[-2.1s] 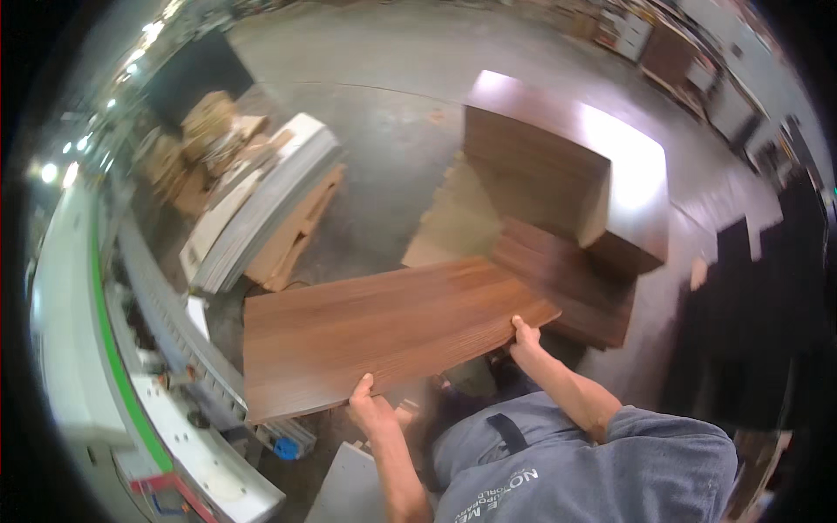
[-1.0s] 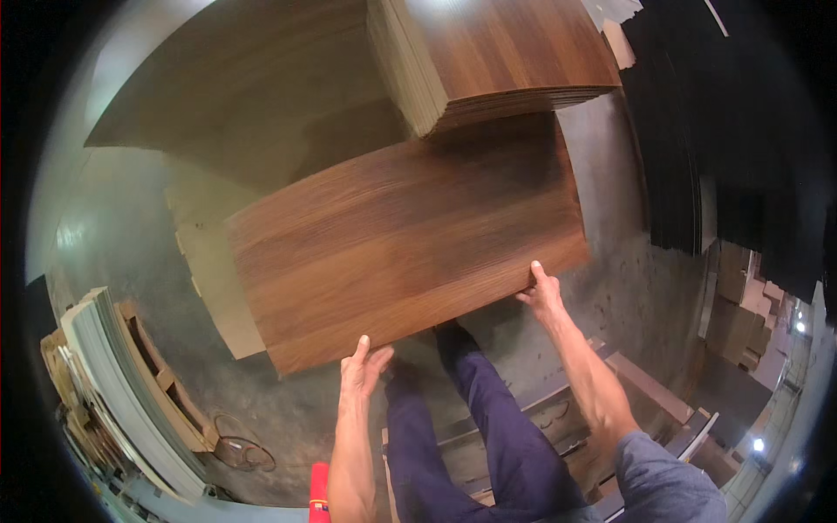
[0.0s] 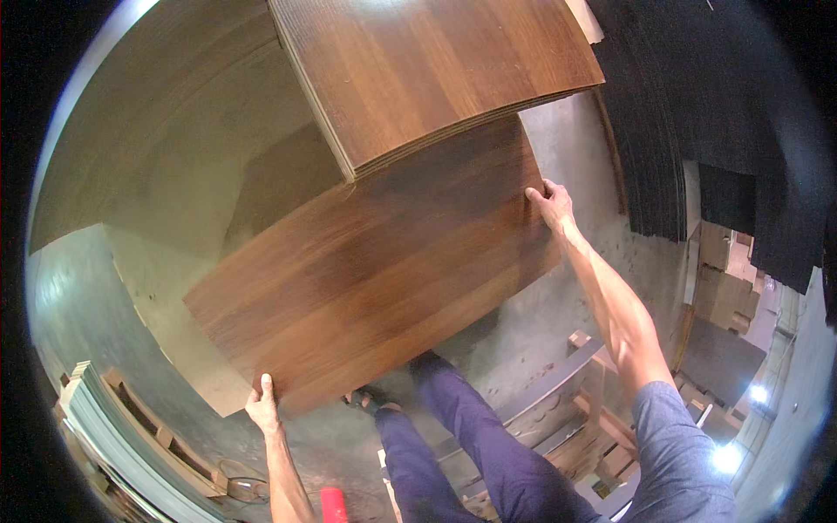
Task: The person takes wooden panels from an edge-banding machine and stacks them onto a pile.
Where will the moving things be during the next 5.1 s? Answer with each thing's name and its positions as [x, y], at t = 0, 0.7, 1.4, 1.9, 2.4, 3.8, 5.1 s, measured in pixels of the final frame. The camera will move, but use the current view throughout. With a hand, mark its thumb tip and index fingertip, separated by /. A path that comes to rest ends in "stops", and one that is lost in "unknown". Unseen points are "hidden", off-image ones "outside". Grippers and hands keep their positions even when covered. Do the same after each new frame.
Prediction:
brown wood-grain panel: [388, 267] outside outside outside outside outside hidden
brown wood-grain panel: hidden hidden outside outside outside outside [350, 349]
left hand: [266, 378]/[268, 378] [348, 415]/[337, 409] outside outside outside unknown
right hand: [530, 190]/[537, 184] [562, 296]/[566, 289] [416, 504]/[419, 496] outside outside outside [502, 321]/[502, 312]

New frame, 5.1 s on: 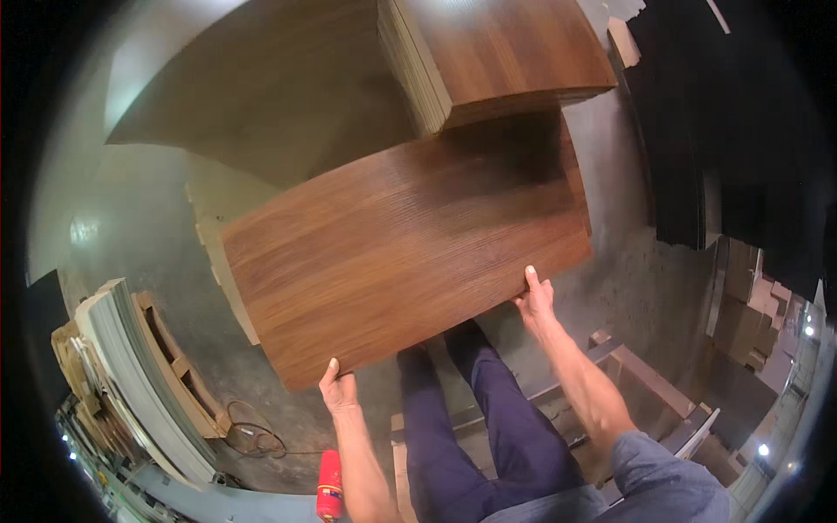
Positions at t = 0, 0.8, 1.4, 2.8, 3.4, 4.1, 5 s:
brown wood-grain panel: [412, 248] [439, 210] [452, 198] [390, 394] stops
left hand: [332, 358]/[325, 345] [297, 302]/[297, 308] [322, 292]/[321, 297] [452, 488]/[441, 474] outside outside outside
right hand: [533, 265]/[533, 265] [559, 180]/[575, 171] [571, 167]/[576, 171] [543, 374]/[538, 375] outside outside [384, 457]/[383, 453]

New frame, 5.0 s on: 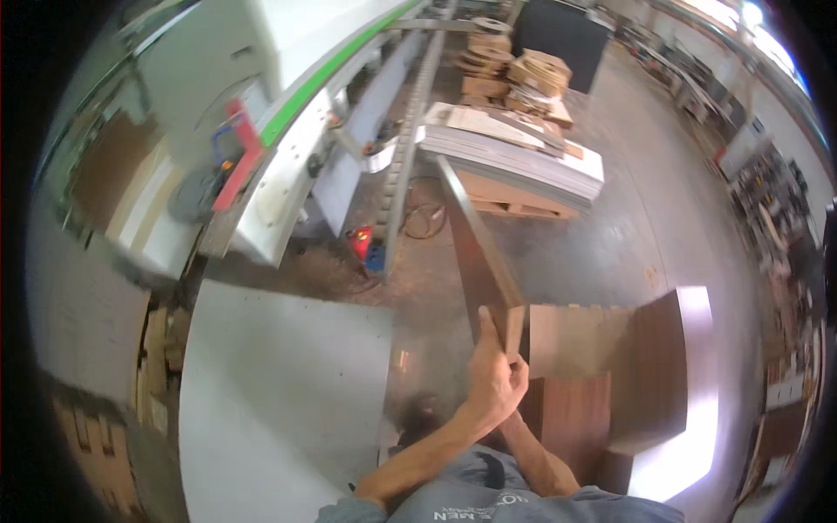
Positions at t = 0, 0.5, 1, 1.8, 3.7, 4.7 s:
brown wood-grain panel: [481, 268] [562, 366] [607, 438] [594, 453] [588, 426] [588, 426]
brown wood-grain panel: hidden hidden hidden hidden [398, 113] [341, 200]
left hand: [512, 358]/[493, 330] [533, 359]/[537, 330] [560, 398]/[562, 389] [565, 372]/[559, 365] [470, 391]/[470, 385] [259, 271]/[274, 270]
right hand: [506, 386]/[498, 383] [543, 464]/[539, 465] [549, 502]/[541, 509] [558, 516]/[558, 522] [533, 416]/[529, 415] [426, 259]/[419, 256]

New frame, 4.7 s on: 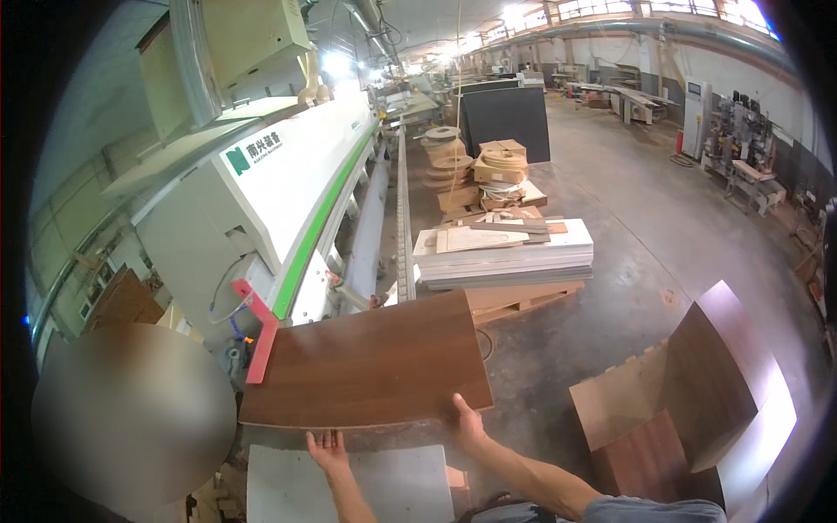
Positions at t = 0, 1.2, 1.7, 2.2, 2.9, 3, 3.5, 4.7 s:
brown wood-grain panel: [366, 366] [506, 371] [533, 371] [669, 455] [683, 486] [678, 485] [679, 483] [668, 462]
left hand: [307, 434]/[320, 431] [567, 448]/[538, 431] [580, 430]/[563, 411] [619, 457]/[617, 444] [622, 468]/[616, 468] [615, 470]/[609, 472] [620, 436]/[612, 434] [601, 519]/[596, 517]
right hand: [456, 396]/[449, 394] [550, 451]/[555, 441] [582, 471]/[579, 467] outside outside outside outside [628, 513]/[623, 514]

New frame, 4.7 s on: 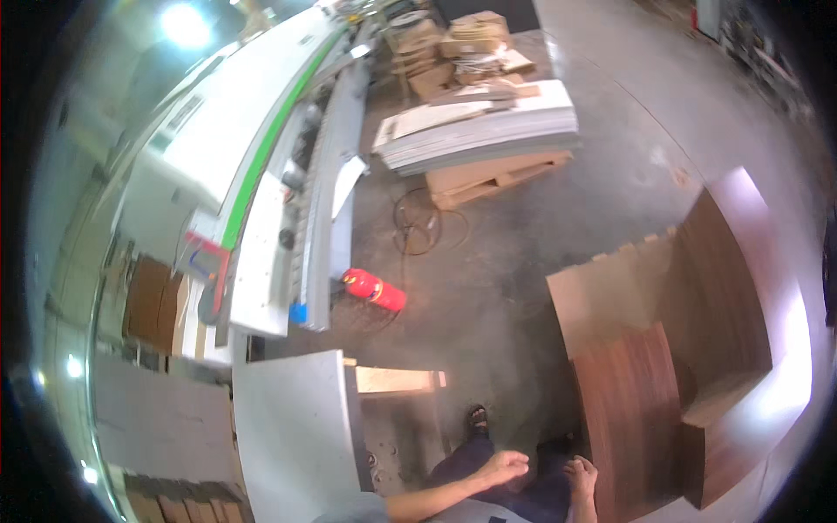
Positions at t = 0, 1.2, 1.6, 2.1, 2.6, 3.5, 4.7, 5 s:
brown wood-grain panel: hidden [294, 109] [294, 109] [294, 109] [294, 109] [249, 219] [267, 244] [279, 235]
left hand: [526, 466]/[527, 458] [419, 423]/[426, 414] [443, 423]/[450, 415] [420, 411]/[429, 402] [307, 360]/[313, 351] [265, 317]/[279, 315] [285, 308]/[291, 311] [349, 314]/[320, 288]
right hand: [578, 460]/[576, 457] [522, 410]/[521, 407] [538, 424]/[538, 420] [538, 397]/[536, 394] [439, 329]/[441, 329] [329, 235]/[331, 238] [417, 310]/[413, 309] [378, 319]/[384, 319]

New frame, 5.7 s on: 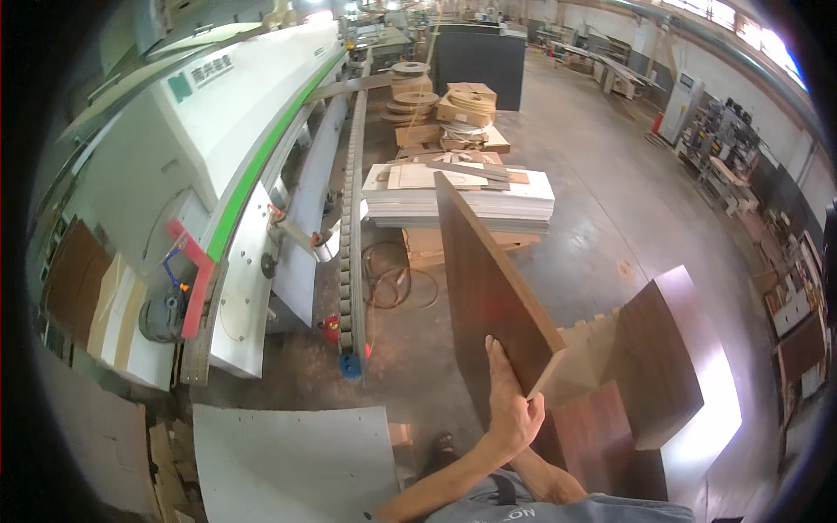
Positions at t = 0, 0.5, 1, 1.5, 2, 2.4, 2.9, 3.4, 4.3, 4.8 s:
brown wood-grain panel: [494, 298] [549, 391] [622, 455] [601, 467] [607, 463] [607, 462] [601, 455] stops
brown wood-grain panel: [353, 86] [353, 86] [353, 86] [353, 86] [353, 86] [353, 86] [353, 86] [353, 86] [353, 86] [302, 341]
left hand: [532, 387]/[496, 346] [504, 390]/[501, 373] [585, 423]/[585, 417] [562, 436]/[555, 437] [572, 400]/[563, 393] [579, 405]/[570, 402] [573, 446]/[567, 438] [530, 483]/[528, 475] [382, 465]/[382, 457] [249, 436]/[261, 426]
right hand: [504, 415]/[497, 411] [571, 470]/[568, 468] [604, 520]/outside [587, 518]/[576, 520] outside outside outside [573, 500]/[570, 499] [443, 387]/[436, 387] [400, 370]/[396, 371]

